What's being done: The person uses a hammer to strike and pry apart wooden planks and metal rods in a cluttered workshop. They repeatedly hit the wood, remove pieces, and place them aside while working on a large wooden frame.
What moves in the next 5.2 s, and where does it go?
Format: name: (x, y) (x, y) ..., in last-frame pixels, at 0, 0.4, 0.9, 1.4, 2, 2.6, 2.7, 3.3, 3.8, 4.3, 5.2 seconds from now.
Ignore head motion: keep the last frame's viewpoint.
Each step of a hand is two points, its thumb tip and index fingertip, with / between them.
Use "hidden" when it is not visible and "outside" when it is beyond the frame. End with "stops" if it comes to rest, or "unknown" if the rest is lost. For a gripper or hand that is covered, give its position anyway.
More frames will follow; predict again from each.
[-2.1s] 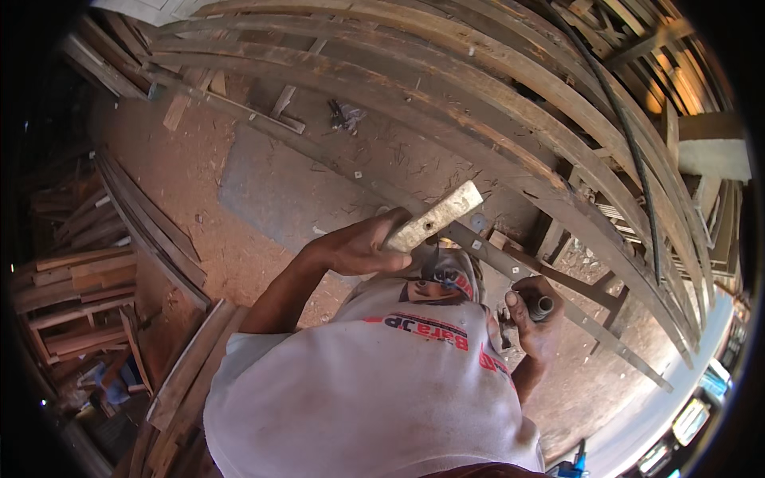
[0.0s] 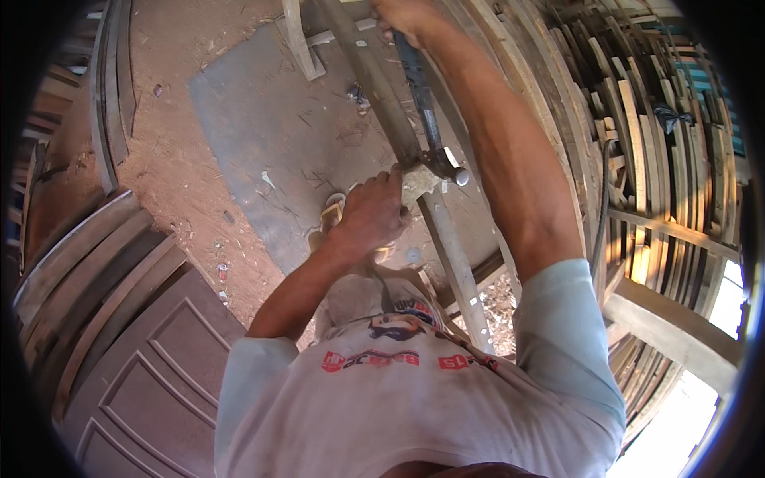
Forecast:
claw hammer with dark pipe handle: (421, 96) (407, 72) (414, 77) (417, 90) (454, 121) (477, 123) (514, 175) (509, 153) (513, 181) (469, 123) (568, 245)
small pale wooden block: (416, 184) (422, 175) (420, 177) (408, 170) (408, 162) (415, 163) (417, 163) (424, 173) (432, 179) (447, 189) (439, 200)
left hand: (401, 213)/(396, 167) (411, 204)/(397, 165) (412, 203)/(395, 174) (409, 190)/(390, 160) (403, 190)/(387, 160) (407, 207)/(395, 176) (402, 184)/(391, 151) (415, 205)/(396, 168) (423, 207)/(405, 163) (448, 197)/(420, 201) (429, 227)/(423, 202)
right hand: outside outside/(356, 11) outside outside outside/(408, 5) (470, 29)/(472, 47) (538, 68)/(525, 71) (521, 36)/(522, 42) (536, 69)/(537, 76) outside/(431, 10) (591, 202)/(578, 187)

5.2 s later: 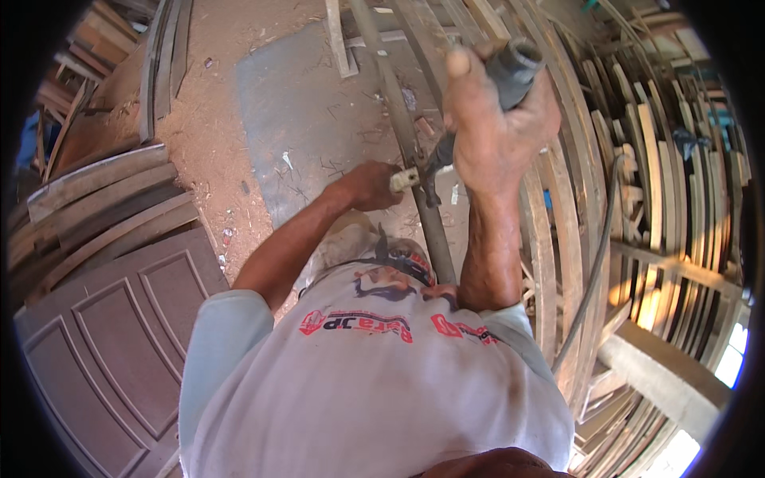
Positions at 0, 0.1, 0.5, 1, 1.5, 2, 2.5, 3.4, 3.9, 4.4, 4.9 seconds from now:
claw hammer with dark pipe handle: (460, 134) (453, 121) (460, 142) (514, 208) (542, 202) (512, 158) (520, 206) (499, 337) (482, 300) (491, 114) (505, 61)
small pale wooden block: (414, 177) (415, 174) (417, 182) (424, 179) (418, 195) (411, 197) (416, 200) (489, 213) (415, 136) (258, 199) (256, 86)
left hand: (398, 201)/(398, 178) (400, 186)/(402, 164) (404, 201)/(406, 183) (401, 194)/(401, 172) (393, 213)/(391, 190) (392, 209)/(391, 189) (392, 211)/(393, 191) (461, 226)/(452, 191) (409, 171)/(396, 134) (266, 219)/(258, 222) (266, 109)/(261, 111)
right hand: (445, 58)/(466, 77) (440, 7)/(461, 27) (475, 35)/(485, 52) (602, 152)/(576, 152) (603, 121)/(578, 140) (503, 75)/(499, 90) (548, 158)/(545, 154) (514, 366)/(505, 337) (540, 319)/(521, 300) (570, 102)/(560, 108) (553, 44)/(544, 59)

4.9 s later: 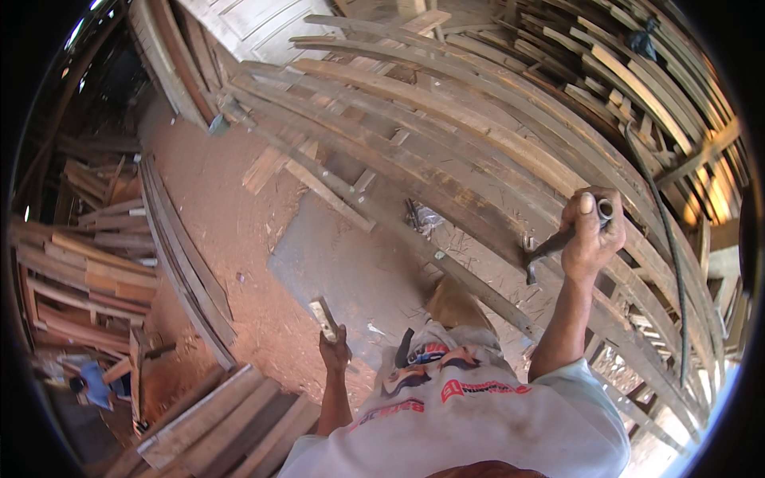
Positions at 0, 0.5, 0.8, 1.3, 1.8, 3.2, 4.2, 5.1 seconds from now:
claw hammer with dark pipe handle: (557, 241) (518, 187) (493, 202) (298, 155) (355, 150) (345, 165) (307, 145) (331, 155)
small pale wooden block: (324, 320) (353, 131) (380, 105) (364, 110) stops
left hand: (342, 327)/(337, 327) (362, 160)/(346, 150) (387, 123)/(370, 114) (332, 202)/(339, 179) (333, 200)/(338, 181) stops
right hand: (587, 192)/(580, 201) (498, 170)/(517, 173) (519, 179)/(530, 174) (309, 113)/(326, 124) (388, 70)/(391, 91) (374, 95)/(369, 118) (317, 108)/(322, 120) (352, 115)/(352, 129)

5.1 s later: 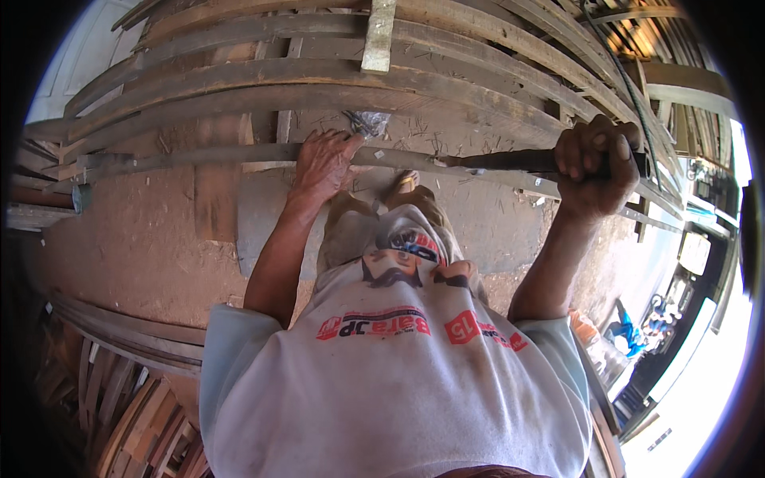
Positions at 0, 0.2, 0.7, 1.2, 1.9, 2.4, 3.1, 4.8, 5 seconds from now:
claw hammer with dark pipe handle: (526, 160) (525, 161) (530, 186) (517, 177) (536, 174) (545, 190) (543, 172) (494, 215) (484, 196)
long dark wooden plank: (418, 160) (418, 160) (418, 160) (418, 160) (418, 160) (418, 160) (422, 159) (350, 167) (321, 163)
left hand: (361, 170)/(351, 142) (361, 176)/(351, 150) (364, 172)/(354, 144) (365, 170)/(354, 143) (365, 167)/(357, 139) (414, 166)/(409, 125) (465, 168)/(448, 147) (402, 188)/(405, 146) (373, 183)/(382, 139)
right hand: (618, 141)/(606, 150) (622, 148)/(605, 154) (638, 193)/(626, 187) (542, 147)/(535, 154) (650, 178)/(635, 181) (650, 216)/(637, 214) (643, 190)/(641, 188) (530, 175)/(515, 186) (489, 158)/(486, 170)

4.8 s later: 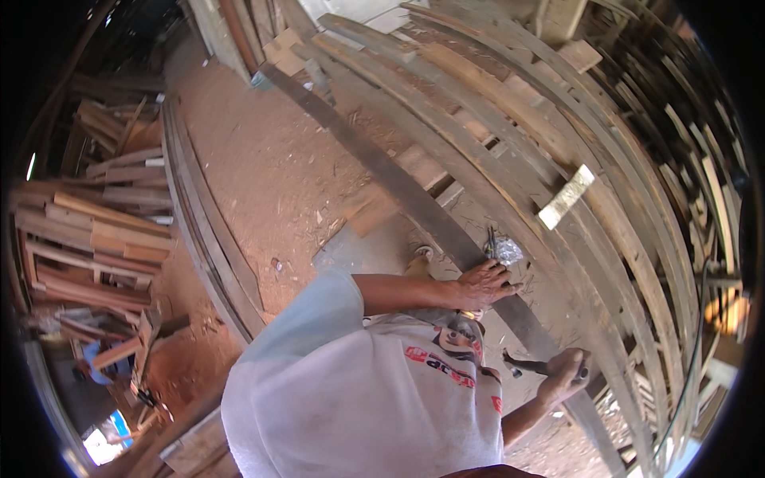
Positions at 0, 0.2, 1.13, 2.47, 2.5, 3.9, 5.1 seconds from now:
claw hammer with dark pipe handle: (540, 368) (545, 350) (477, 344) (343, 351) (345, 352) (412, 368) (376, 317)
long dark wooden plank: (476, 265) (463, 246) (551, 323) (510, 297) (511, 296) (478, 265) (464, 231)
left hand: (491, 310)/(518, 283) (477, 289)/(509, 266) (431, 331)/(468, 323) (398, 186)/(428, 168) (399, 187)/(430, 171) (457, 279)/(481, 260) (354, 155)/(365, 130)
right hand: (584, 356)/(568, 359) (568, 326)/(559, 334) (471, 326)/(470, 326) (337, 354)/(331, 357) (334, 352)/(329, 355) (406, 371)/(400, 375) (364, 318)/(361, 327)

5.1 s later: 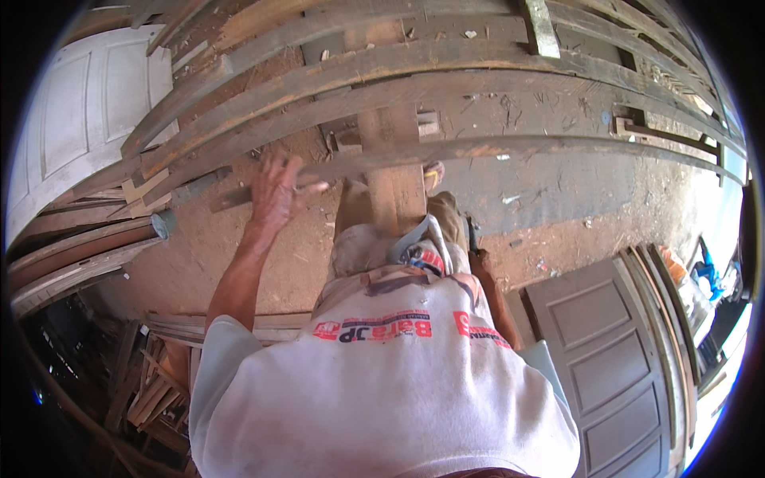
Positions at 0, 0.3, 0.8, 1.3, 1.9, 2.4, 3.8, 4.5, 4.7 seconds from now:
claw hammer with dark pipe handle: (473, 239) (482, 232) (491, 221) (465, 215) (476, 212) (428, 221) (393, 335) (365, 475) (367, 254)
long dark wooden plank: (508, 146) (508, 164) (529, 160) (553, 163) (540, 156) (532, 134) (529, 129) (518, 125) (520, 125)
left hand: (323, 189)/(297, 160) (351, 206)/(328, 177) (346, 199)/(320, 178) (257, 225)/(217, 200) (283, 207)/(274, 191) (334, 181)/(318, 157) (337, 176)/(330, 153) stops
right hand: (469, 251)/(472, 256) (476, 240)/(478, 248) (476, 251)/(486, 245) (453, 227)/(463, 222) (469, 222)/(472, 216) (416, 234)/(418, 234) (367, 339)/(373, 318) outside (367, 277)/(394, 255)

